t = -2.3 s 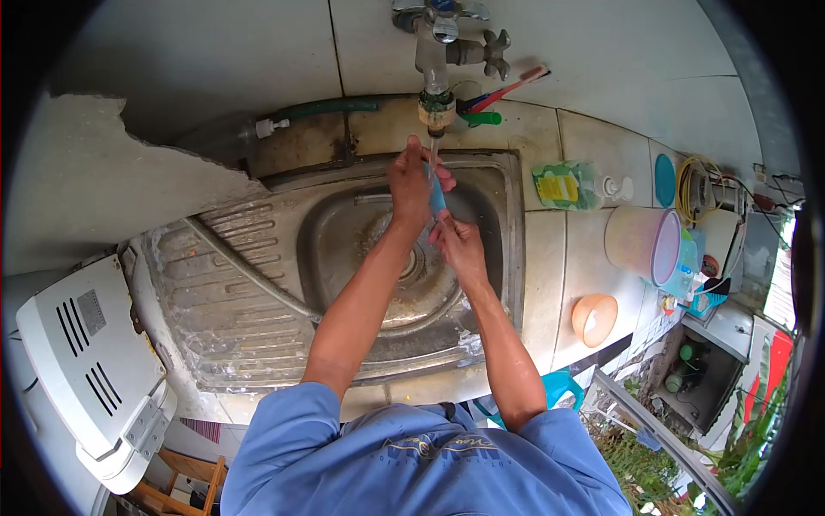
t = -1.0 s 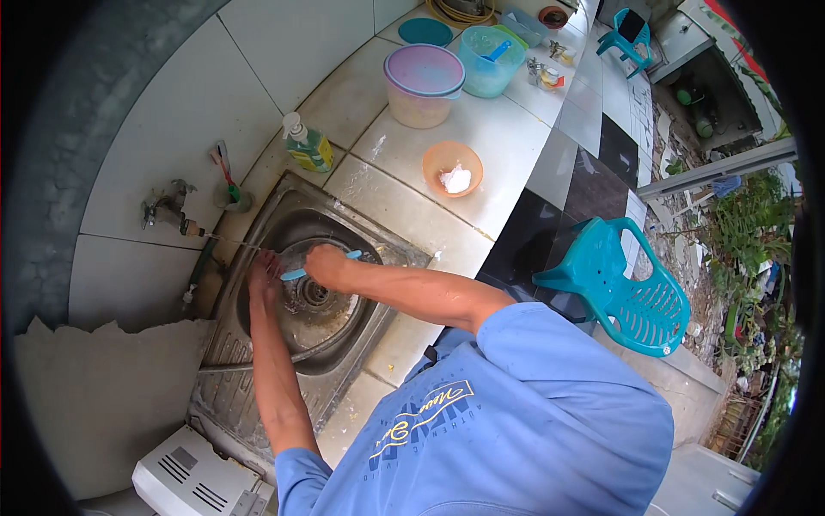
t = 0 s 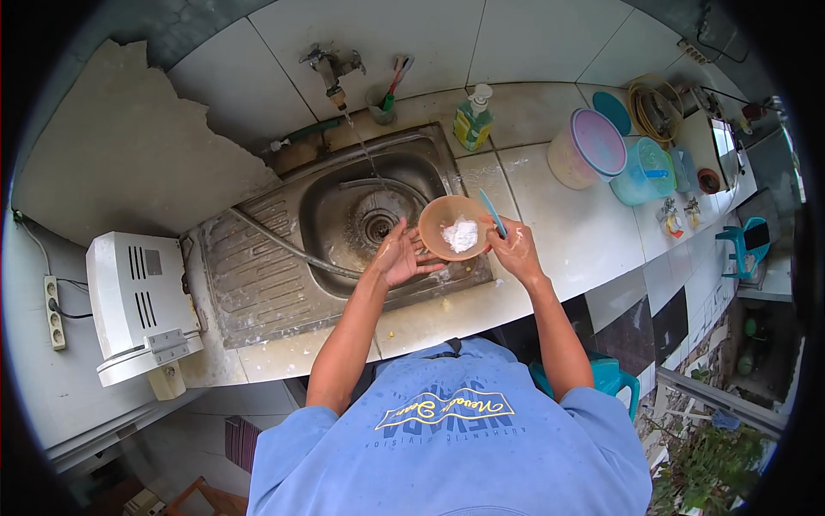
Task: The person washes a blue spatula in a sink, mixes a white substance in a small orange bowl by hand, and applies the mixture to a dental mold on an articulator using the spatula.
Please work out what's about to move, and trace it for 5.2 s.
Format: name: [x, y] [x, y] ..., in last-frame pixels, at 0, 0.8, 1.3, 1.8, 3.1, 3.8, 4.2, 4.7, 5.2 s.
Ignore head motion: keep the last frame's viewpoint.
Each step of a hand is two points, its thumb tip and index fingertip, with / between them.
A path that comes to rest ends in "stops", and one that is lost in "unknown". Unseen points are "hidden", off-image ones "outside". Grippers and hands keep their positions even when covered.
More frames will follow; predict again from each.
blue spatula: [494, 215] [415, 153] [361, 200] [384, 221] [391, 238] [384, 235] [381, 223] [375, 226] [380, 251]
small orange bowl: [455, 228] [336, 268] [357, 246] [363, 247] [380, 238] [384, 239] [382, 238] [368, 239] [364, 241]
left hand: [410, 219]/[430, 221] [303, 271]/[320, 251] [326, 247]/[341, 229] [332, 251]/[354, 230] [348, 246]/[363, 222] [350, 244]/[367, 221] [345, 238]/[363, 219] [336, 241]/[353, 221] [339, 232]/[360, 217]
right hand: [493, 229]/[486, 220] [401, 148]/[396, 153] [345, 208]/[345, 221] [399, 226]/[385, 211] [410, 242]/[407, 240] [409, 235]/[391, 231] [414, 227]/[391, 222] [396, 234]/[379, 224] [401, 237]/[387, 236]

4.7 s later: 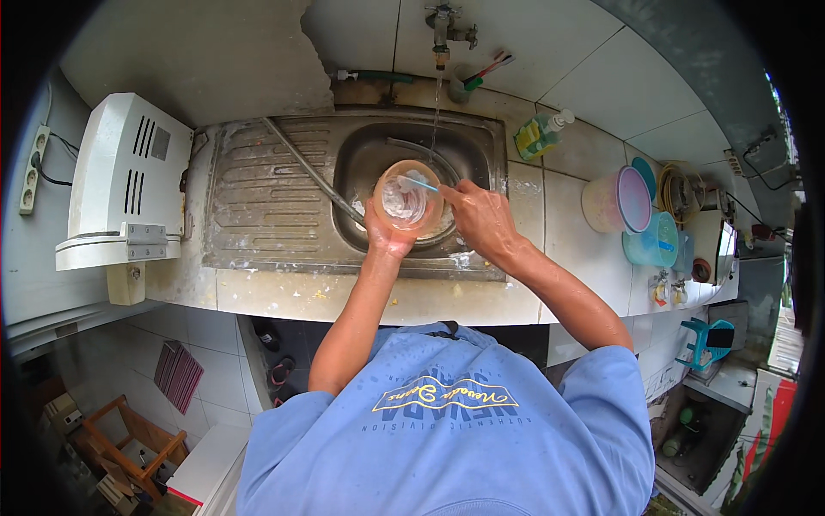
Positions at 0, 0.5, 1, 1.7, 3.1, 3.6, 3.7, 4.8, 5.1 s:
blue spatula: [432, 188] [425, 214] [441, 183] [492, 231] [406, 279] [502, 289] [529, 293] [624, 317] [643, 322]
small orange bowl: [409, 199] [405, 199] [409, 198] [464, 213] [376, 286] [474, 261] [500, 269] [607, 299] [625, 303]
metal tap handle: [472, 37] [472, 37] [472, 37] [472, 37] [480, 17] [472, 35] stops
left hand: [375, 189]/[399, 176] [382, 181]/[408, 176] [385, 184]/[411, 178] [437, 190]/[465, 185] [342, 286]/[355, 265] [429, 253]/[464, 234] [463, 255]/[495, 241] [605, 281]/[611, 284] [627, 278]/[629, 289]
right hand: [451, 204]/[436, 189] [452, 209]/[437, 203] [455, 202]/[452, 195] [499, 250]/[497, 245] [436, 13]/[460, 8] [517, 298]/[523, 281] [545, 304]/[548, 294] [629, 335]/[630, 330] [645, 334]/[645, 328]

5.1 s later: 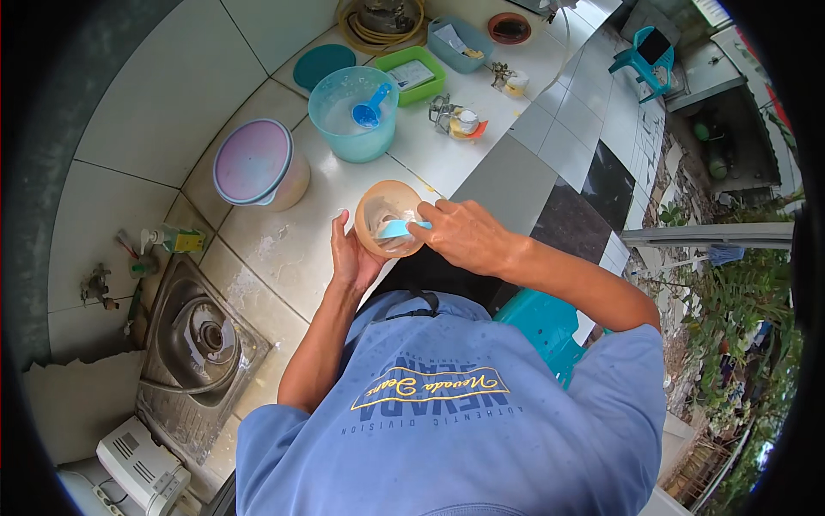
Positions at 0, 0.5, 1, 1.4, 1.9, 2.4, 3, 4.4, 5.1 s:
blue spatula: [411, 227] [471, 189] [487, 150] [489, 131] [487, 160] [476, 149] [498, 147] [478, 103] [495, 89]
small orange bowl: [391, 219] [438, 181] [456, 159] [468, 164] [451, 167] [446, 161] [444, 167] [434, 207] [434, 207]
left hand: [348, 208]/[381, 198] [400, 162]/[430, 169] [414, 158]/[439, 141] [429, 156]/[448, 140] [415, 168]/[430, 145] [409, 165]/[421, 138] [418, 180]/[419, 158] [417, 227]/[410, 202] [413, 229]/[409, 200]
right hand: [435, 233]/[429, 223] [493, 181]/[481, 180] [516, 145]/[497, 140] [517, 141]/[500, 135] [511, 163]/[499, 154] [506, 154]/[490, 142] [514, 140]/[504, 149] [498, 100]/[483, 98] [512, 82]/[499, 82]

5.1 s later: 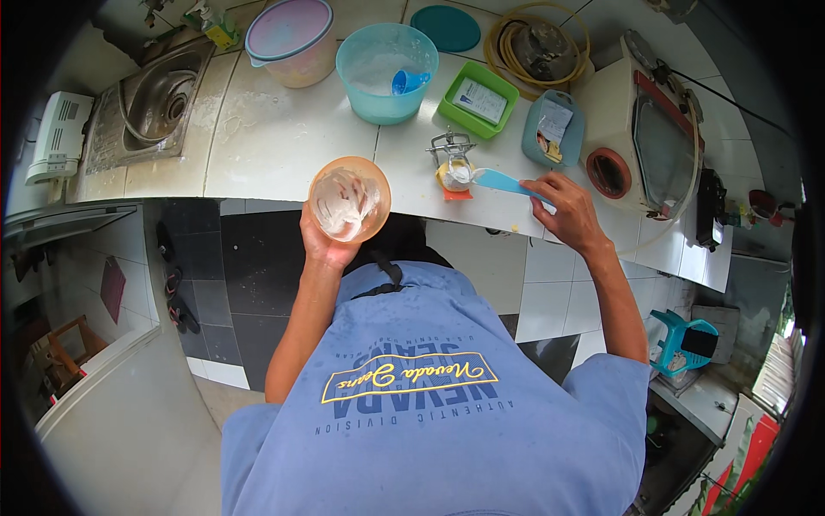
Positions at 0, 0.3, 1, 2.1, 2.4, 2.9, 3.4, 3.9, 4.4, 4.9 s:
blue spatula: [513, 187] [428, 183] [397, 223] [485, 204] [416, 197] [465, 190] [451, 149] [461, 149] [417, 174] [478, 212]
small orange bowl: [349, 200] [374, 191] [370, 184] [354, 177] [372, 164] [395, 154] [409, 146] [419, 137] [411, 134] [368, 164]
left hand: [315, 194]/[341, 173] [329, 178]/[366, 158] [321, 175]/[356, 150] [317, 163]/[348, 151] [339, 149]/[369, 139] [352, 126]/[394, 116] [378, 125]/[412, 114] [376, 105]/[422, 95] [365, 106]/[414, 93] [334, 148]/[368, 132]
right hand: [535, 201]/[524, 187] [465, 203]/[454, 188] [417, 223]/[409, 225] [486, 227]/[494, 211] [436, 236]/[436, 206] [479, 222]/[477, 201] [479, 188]/[467, 160] [485, 193]/[488, 163] [434, 192]/[431, 183] [478, 234]/[478, 222]

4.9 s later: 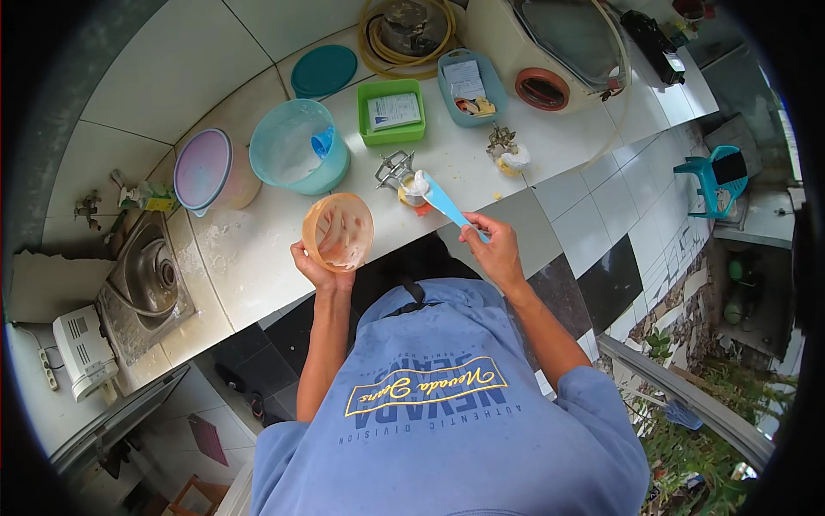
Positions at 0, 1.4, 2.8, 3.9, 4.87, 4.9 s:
blue spatula: [450, 209] [447, 187] [465, 188] [372, 227] [376, 256] [380, 252]
small orange bowl: [338, 232] [339, 248] [345, 255] [340, 234] [342, 221] [340, 221]
left hand: [303, 239]/[320, 207] [306, 254]/[323, 224] [315, 264]/[327, 236] [302, 235]/[323, 208] [300, 225]/[322, 195] [300, 225]/[321, 195]
right hand: [461, 228]/[456, 216] [463, 197]/[460, 184] [481, 197]/[476, 185] [415, 246]/[395, 231] [394, 275]/[379, 284] [401, 268]/[386, 270]

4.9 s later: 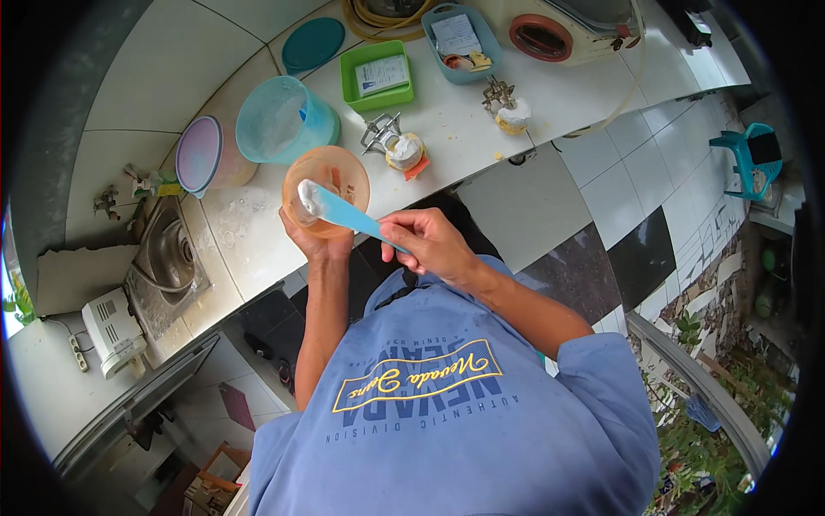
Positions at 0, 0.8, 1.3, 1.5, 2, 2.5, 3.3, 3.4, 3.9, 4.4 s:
blue spatula: [356, 221] [400, 205] [455, 159] [442, 153] [432, 150] [448, 167] [449, 173] [446, 172] [430, 192] [482, 203]
small orange bowl: [325, 191] [328, 182] [332, 207] [337, 214] [342, 218] [346, 221] [345, 225] [339, 224] [314, 220] [312, 207]
left hand: [284, 198]/[305, 166] [276, 193]/[296, 152] [289, 213]/[305, 186] [294, 220]/[310, 193] unknown
right hand: [377, 237]/[363, 240] [433, 197]/[414, 182] [467, 174]/[463, 159] [459, 171]/[452, 150] [455, 179]/[446, 156] [468, 188]/[457, 167] [463, 188]/[458, 174] [457, 188]/[454, 173] [430, 229]/[432, 208] [472, 216]/[478, 206]

